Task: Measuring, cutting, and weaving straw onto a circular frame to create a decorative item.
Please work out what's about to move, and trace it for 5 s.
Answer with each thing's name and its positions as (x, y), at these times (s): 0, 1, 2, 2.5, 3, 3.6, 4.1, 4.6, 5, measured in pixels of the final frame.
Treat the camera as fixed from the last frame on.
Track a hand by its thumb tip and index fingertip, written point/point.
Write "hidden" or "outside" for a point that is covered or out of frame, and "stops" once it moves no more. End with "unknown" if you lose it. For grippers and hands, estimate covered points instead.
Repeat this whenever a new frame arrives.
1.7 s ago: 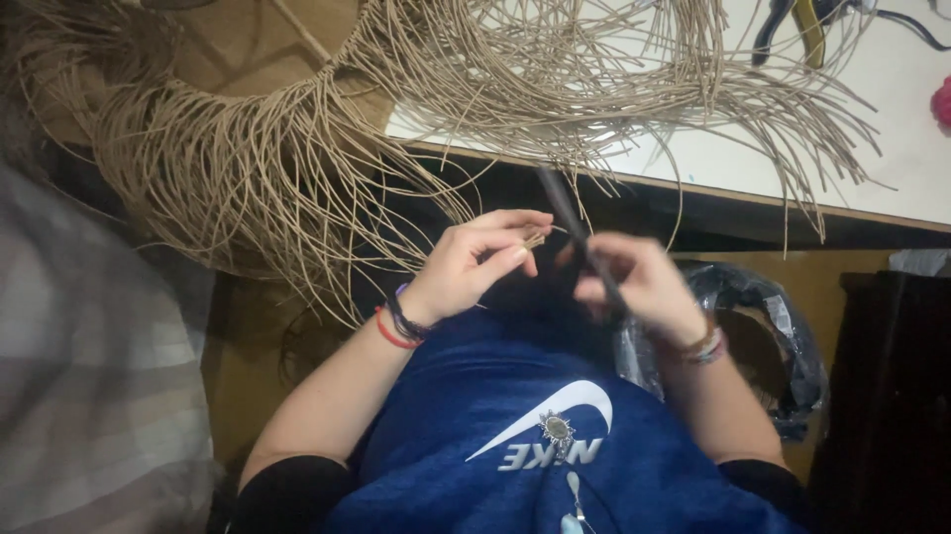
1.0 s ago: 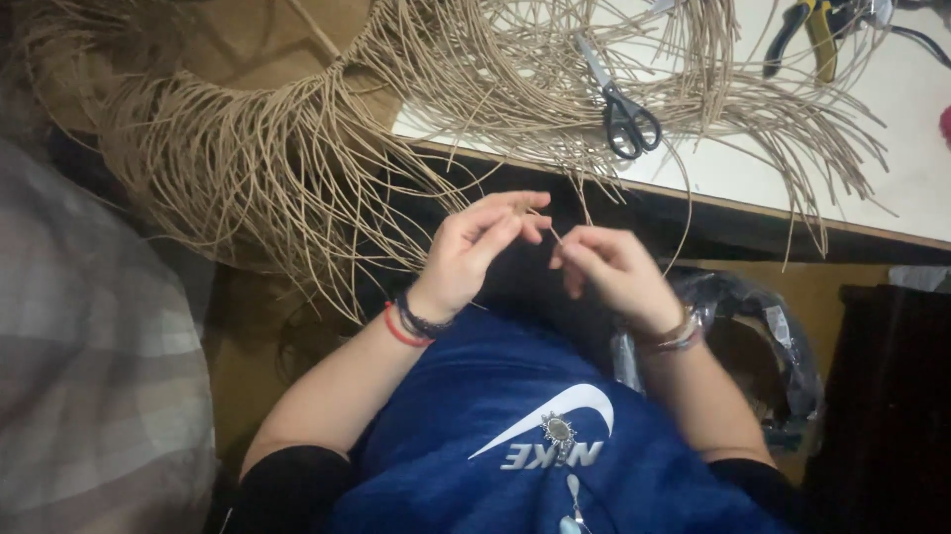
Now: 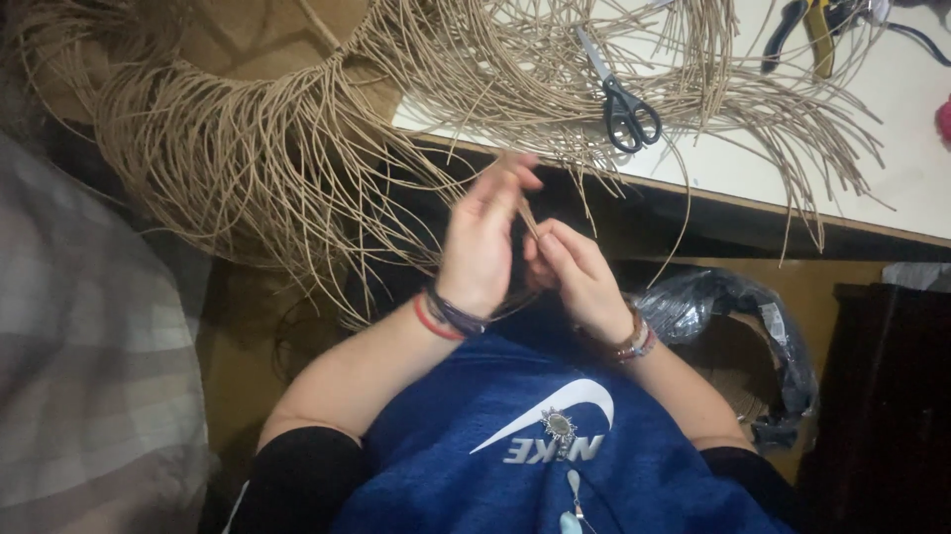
black-handled scissors: (615, 96) (615, 96) (615, 96) (615, 96) (615, 96) (615, 96) (615, 93) (629, 258) (584, 253)
bundle of long straw strands: (528, 220) (578, 267) (549, 255) (548, 257) (558, 266) (562, 260) (520, 219) (505, 198) (540, 226)
left hand: (509, 172)/(539, 181) (500, 269)/(510, 272) (429, 267)/(438, 270) (459, 261)/(453, 266) (519, 273)/(505, 279) (577, 273)/(564, 238) (518, 227)/(515, 250) (499, 211)/(495, 215) (532, 238)/(527, 238)
right hand: (544, 238)/(523, 260) (644, 278)/(635, 277) (653, 283)/(664, 281) (656, 271)/(647, 264) (613, 274)/(612, 270) (571, 262)/(579, 272) (628, 126)/(644, 88) (622, 322)/(616, 277) (575, 311)/(558, 267)

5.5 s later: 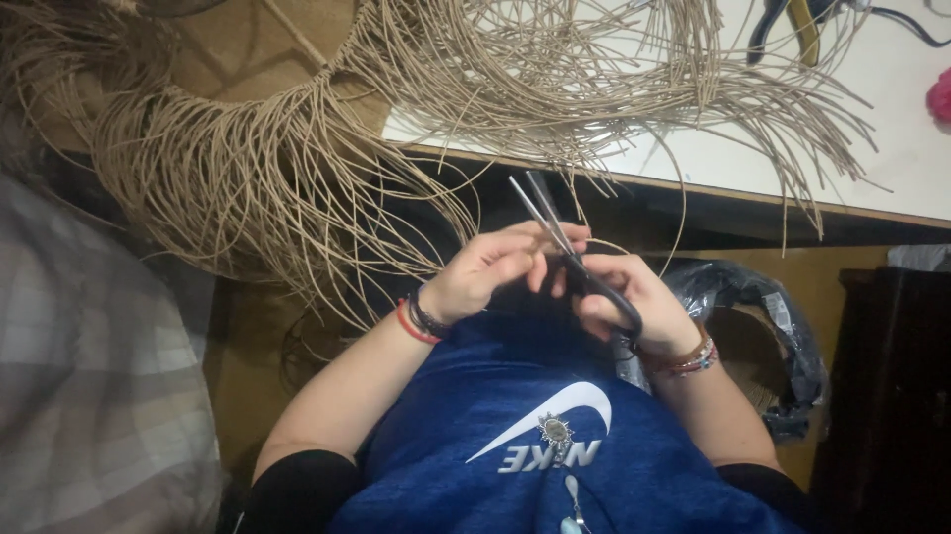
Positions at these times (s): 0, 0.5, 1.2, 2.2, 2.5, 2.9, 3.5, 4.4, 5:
black-handled scissors: (572, 257) (595, 88) (595, 98) stops
bundle of long straw strands: (532, 246) (524, 232) (521, 217) (514, 237) (579, 292) (560, 256) (577, 270) (537, 248) (552, 266)
left hand: (534, 255)/(537, 290) (522, 245)/(526, 278) (522, 197)/(556, 200) (340, 160)/(354, 177) (587, 317)/(603, 237) (438, 253)/(446, 252) (538, 280)/(526, 285) (436, 260)/(416, 270) (466, 277)/(470, 275)
right hand: (570, 307)/(562, 296) (623, 114)/(621, 111) (529, 239)/(524, 241) (611, 281)/(619, 303) (579, 299)/(577, 294) (692, 284)/(709, 293) (626, 279)/(636, 290) (639, 272)/(655, 273) (652, 265)/(642, 253)

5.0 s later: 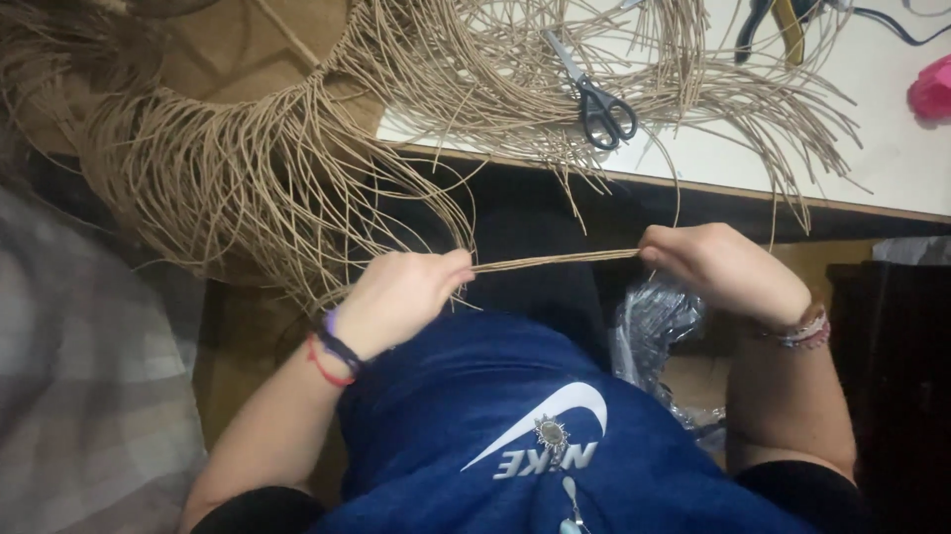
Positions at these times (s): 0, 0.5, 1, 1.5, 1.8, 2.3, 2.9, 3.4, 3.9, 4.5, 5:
black-handled scissors: (588, 95) (588, 95) (588, 95) (601, 99) (634, 261) (577, 260) (596, 201) (581, 98) stops
bundle of long straw strands: (550, 260) (544, 237) (526, 218) (514, 213) (509, 207) (541, 248) (520, 220) (505, 203) (515, 206) (527, 197) (465, 218)
left hand: (465, 271)/(469, 269) (534, 247)/(536, 267) (515, 226)/(515, 258) (502, 225)/(503, 255) (500, 216)/(508, 244) (535, 256)/(529, 282) (510, 232)/(520, 259) (493, 213)/(523, 200) (511, 195)/(539, 207) (528, 197)/(548, 199) (268, 137)/(297, 141)
right hand: (648, 256)/(639, 245) (596, 169)/(604, 156) (620, 108)/(624, 71) (610, 131)/(622, 123) (643, 307)/(625, 257) (575, 317)/(558, 280) (566, 237)/(577, 178) (572, 192)/(549, 207) (520, 241)/(515, 243) (530, 230)/(524, 197) (602, 264)/(602, 287)

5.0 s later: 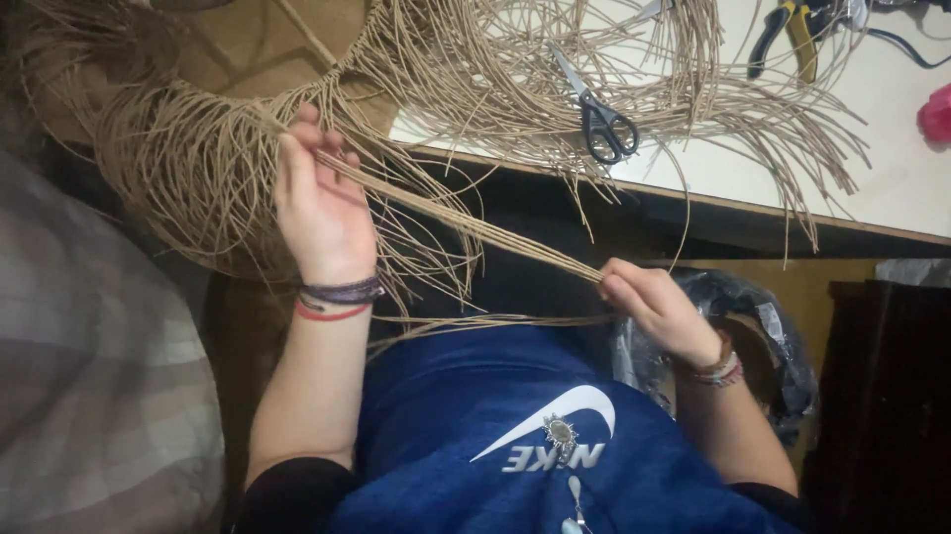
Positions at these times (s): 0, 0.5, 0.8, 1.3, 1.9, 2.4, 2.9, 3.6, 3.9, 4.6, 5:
black-handled scissors: (593, 108) (593, 108) (593, 108) (593, 108) (593, 108) (593, 108) (593, 108) (593, 108) (592, 111) (661, 220) (680, 345)
bundle of long straw strands: (475, 225) (579, 293) (580, 283) (578, 288) (535, 254) (562, 270) (560, 282) (558, 280) (537, 249) (558, 259) (626, 271)
left hand: (286, 136)/(315, 142) (568, 299)/(592, 244) (489, 281)/(493, 277) (560, 357)/(579, 235) (424, 242)/(412, 245) (509, 277)/(500, 280) (565, 306)/(557, 285) (568, 301)/(562, 285) (534, 258)/(529, 279) (556, 262)/(553, 281) (627, 272)/(632, 281)
right hand: (608, 277)/(606, 300) (583, 296)/(577, 295) (666, 307)/(687, 311) (627, 301)/(643, 297) (665, 281)/(652, 273) (633, 277)/(613, 261) (569, 300)/(561, 283) (566, 295)/(570, 284) (616, 162)/(617, 138) (657, 266)/(658, 217) (674, 393)/(646, 360)

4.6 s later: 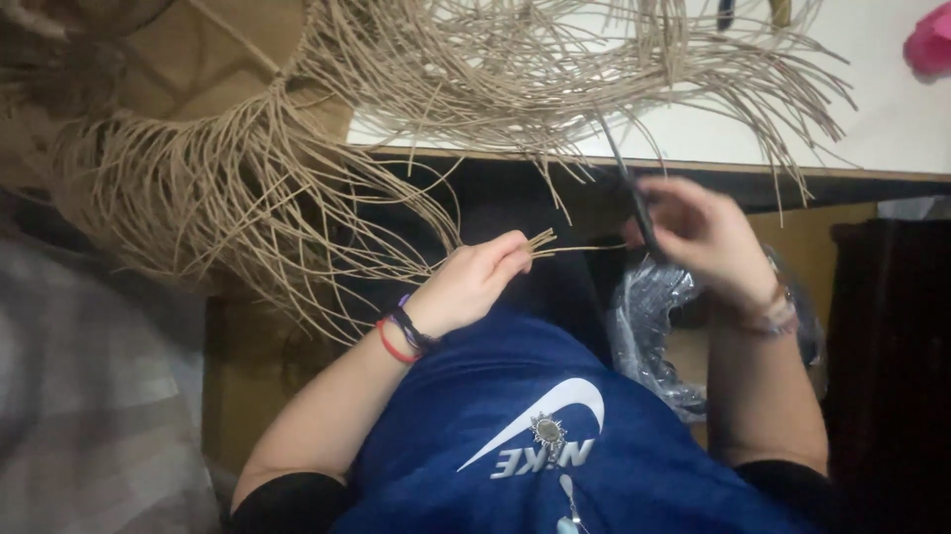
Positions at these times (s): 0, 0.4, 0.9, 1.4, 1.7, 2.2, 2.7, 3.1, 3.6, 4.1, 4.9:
black-handled scissors: (633, 193) (670, 320) (693, 308) (810, 201) (863, 113) (856, 117) stops
bundle of long straw strands: (529, 246) (600, 251) (678, 278) (685, 245) (698, 222) (659, 185) (678, 87) (528, 64) (640, 31) hidden hidden
left hand: (527, 250)/(527, 269) (600, 253)/(608, 260) (678, 276)/(688, 280) (684, 246)/(687, 267) (696, 225)/(685, 261) (690, 128)/(700, 164) (567, 193)/(579, 218) outside outside (357, 82)/(360, 47) (308, 7)/outside
right hand: (633, 241)/(630, 189) (660, 372)/(632, 338) (654, 351)/(656, 309) (771, 247)/(812, 222) (857, 135)/(871, 139) (613, 281)/(610, 282) (810, 90)/(764, 97) (585, 166)/(568, 192) outside (543, 39)/(513, 24) (404, 38)/(406, 31)

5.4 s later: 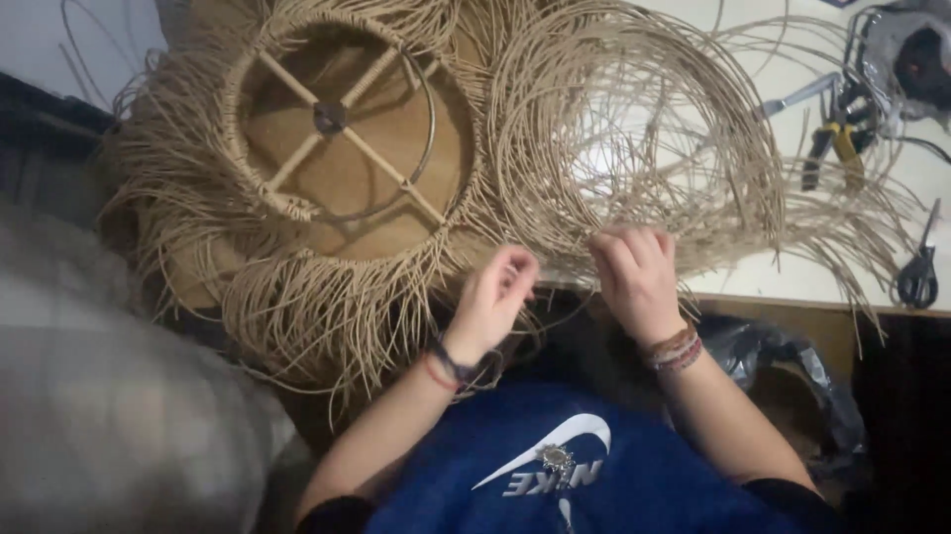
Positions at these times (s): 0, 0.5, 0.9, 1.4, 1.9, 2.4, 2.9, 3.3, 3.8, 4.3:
small bunch of straw strands: (562, 263) (587, 276) (589, 375) (605, 388) (585, 411) (544, 345) (557, 345) (556, 375) (538, 384) (542, 379)
left hand: (533, 269)/(535, 263) (507, 225)/(520, 255) (454, 268)/(486, 295) (561, 311)/(588, 297) (568, 346)/(591, 349) (502, 307)/(537, 307) (535, 308)/(581, 299) (560, 357)/(595, 353) (507, 344)/(554, 335) (503, 337)/(548, 329)
right hand: (592, 246)/(590, 242) (624, 252)/(652, 233) (686, 279)/(691, 249) (621, 413)/(617, 425) (656, 266)/(620, 244) (588, 324)/(570, 334) (575, 363)/(567, 371) (562, 391)/(546, 387) (557, 404)/(542, 401) (567, 394)/(554, 392)

